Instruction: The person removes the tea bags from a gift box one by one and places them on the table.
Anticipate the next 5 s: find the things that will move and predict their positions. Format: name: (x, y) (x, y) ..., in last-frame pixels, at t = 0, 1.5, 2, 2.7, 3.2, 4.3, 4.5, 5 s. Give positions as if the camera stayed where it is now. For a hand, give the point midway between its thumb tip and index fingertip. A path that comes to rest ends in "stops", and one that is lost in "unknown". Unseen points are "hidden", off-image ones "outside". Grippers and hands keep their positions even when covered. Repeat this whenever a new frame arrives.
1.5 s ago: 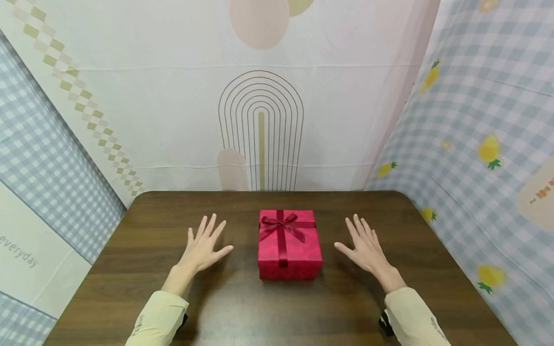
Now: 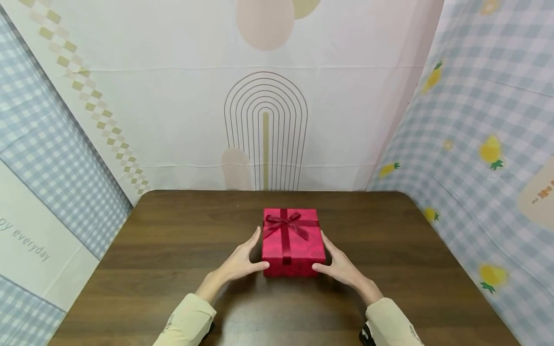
red gift box lid with ribbon bow: (293, 235) (293, 226) (270, 226) (224, 233) (206, 248) (210, 255) stops
left hand: (266, 244) (268, 236) (244, 238) (199, 250) (182, 263) (184, 267) (185, 253) (222, 239)
right hand: (318, 247) (318, 237) (297, 236) (254, 244) (235, 256) (239, 261) (240, 253) (273, 221)

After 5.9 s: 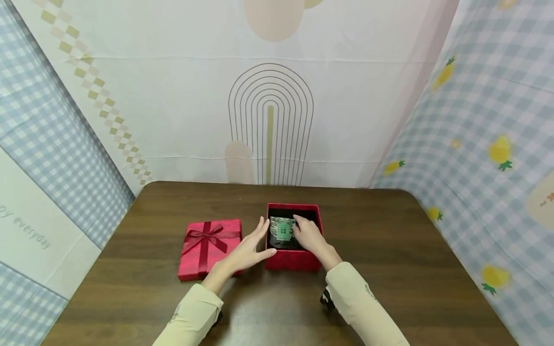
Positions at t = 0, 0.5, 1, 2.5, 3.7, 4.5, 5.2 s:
tea bag with green label: (283, 232) (284, 231) (282, 229) (282, 227) (285, 217) (318, 207) (346, 213)
right hand: (296, 220) (294, 230) (292, 226) (287, 229) (290, 218) (324, 208) (353, 213)

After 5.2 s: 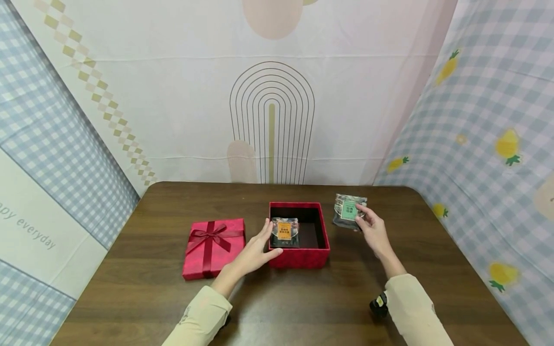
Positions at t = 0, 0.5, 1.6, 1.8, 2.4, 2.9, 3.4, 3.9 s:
tea bag with green label: (349, 211) (346, 218) (339, 228) stops
right hand: (357, 210) (353, 217) (347, 225) (346, 225) (340, 207) (303, 204) (292, 215) (294, 227)

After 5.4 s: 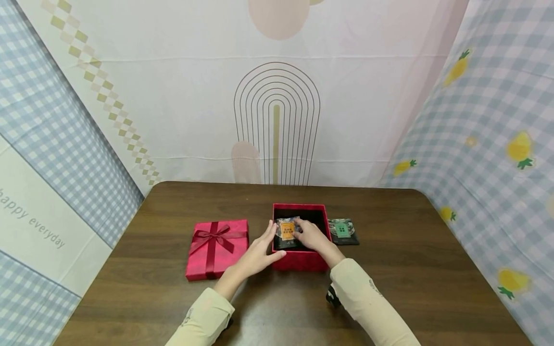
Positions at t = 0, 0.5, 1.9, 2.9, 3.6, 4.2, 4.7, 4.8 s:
tea bag with orange label: (288, 232) (285, 233) (291, 220) (320, 212) (348, 215) (367, 229) (377, 233) (378, 234)
right hand: (294, 227) (288, 233) (296, 216) (327, 212) (357, 215) (375, 226) (385, 231) (386, 231)

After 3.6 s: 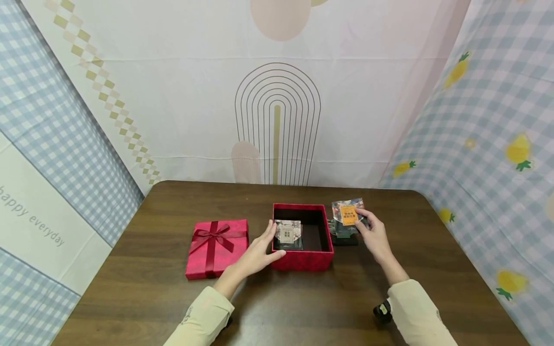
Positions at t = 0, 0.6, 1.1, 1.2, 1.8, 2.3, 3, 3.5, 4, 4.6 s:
tea bag with orange label: (348, 215) (366, 229) (376, 234) (377, 234) (372, 231) stops
right hand: (356, 215) (375, 227) (384, 231) (385, 232) (382, 231) (384, 231) (383, 225) (363, 219) (338, 210) (307, 211)

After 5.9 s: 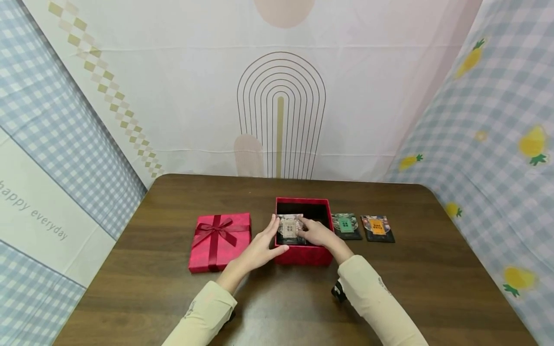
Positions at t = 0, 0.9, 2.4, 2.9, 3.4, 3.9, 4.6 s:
tea bag with beige label: (291, 229) (287, 222) (325, 202) (363, 203) (394, 213) (410, 224) (413, 230)
right hand: (299, 223) (290, 225) (333, 205) (370, 207) (401, 216) (419, 227) (422, 233)

